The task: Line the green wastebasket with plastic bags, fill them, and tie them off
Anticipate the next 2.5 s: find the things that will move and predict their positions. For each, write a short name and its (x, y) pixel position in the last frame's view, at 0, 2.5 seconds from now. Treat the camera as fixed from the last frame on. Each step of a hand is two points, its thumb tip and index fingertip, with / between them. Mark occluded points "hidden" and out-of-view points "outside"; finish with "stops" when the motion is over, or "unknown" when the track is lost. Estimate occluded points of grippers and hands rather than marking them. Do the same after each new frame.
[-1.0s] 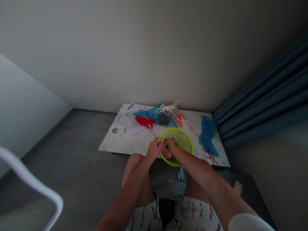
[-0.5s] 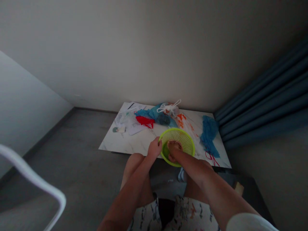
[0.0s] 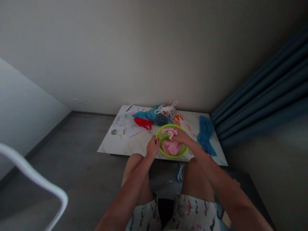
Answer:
left hand: (158, 138)/(158, 138) (145, 139)/(143, 134)

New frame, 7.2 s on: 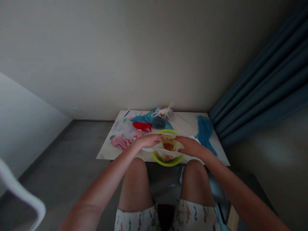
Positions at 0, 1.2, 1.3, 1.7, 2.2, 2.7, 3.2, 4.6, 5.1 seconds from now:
green plastic wastebasket: (168, 149) (166, 156) (166, 154) (166, 147) (167, 143) (167, 143) (167, 143) (167, 136) (167, 137)
white plastic bag with orange print: (168, 146) (166, 150) (166, 149) (166, 145) (167, 143) (166, 139) (166, 138) (169, 139) (170, 138)
left hand: (161, 142)/(166, 139) (150, 168)/(156, 147) (150, 168)/(156, 150) (148, 153)/(149, 150) (151, 156)/(149, 154) (150, 147)/(151, 147) (159, 149)/(155, 152) (156, 136)/(156, 132) (156, 140)/(157, 134)

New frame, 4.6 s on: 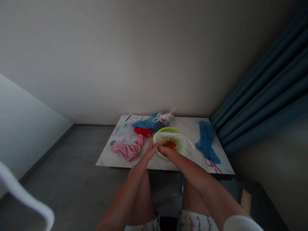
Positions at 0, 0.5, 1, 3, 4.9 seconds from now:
green plastic wastebasket: (170, 143) (170, 144) (167, 146) (166, 153) (168, 149)
white plastic bag with orange print: (170, 145) (172, 145) (167, 151) (166, 155) hidden
left hand: (158, 142)/(157, 138) (157, 147)/(159, 140) (153, 146)/(153, 138) (160, 134)/(160, 137) unknown

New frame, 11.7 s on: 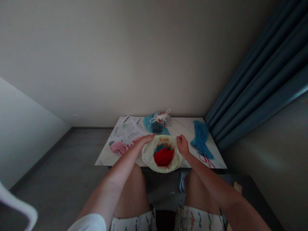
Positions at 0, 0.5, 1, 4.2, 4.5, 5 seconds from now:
right hand: (178, 136)/(178, 140) (174, 140)/(175, 142) (175, 139)/(173, 137) (176, 162)/(178, 162) (178, 153)/(182, 150) (166, 144)/(164, 141)

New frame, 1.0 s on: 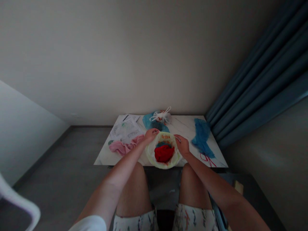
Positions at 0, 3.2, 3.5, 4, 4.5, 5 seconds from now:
right hand: (176, 138)/(173, 137) (177, 163)/(179, 163) (179, 154)/(183, 151) (166, 144)/(164, 141) (165, 147)/(161, 143) (166, 145)/(162, 144)

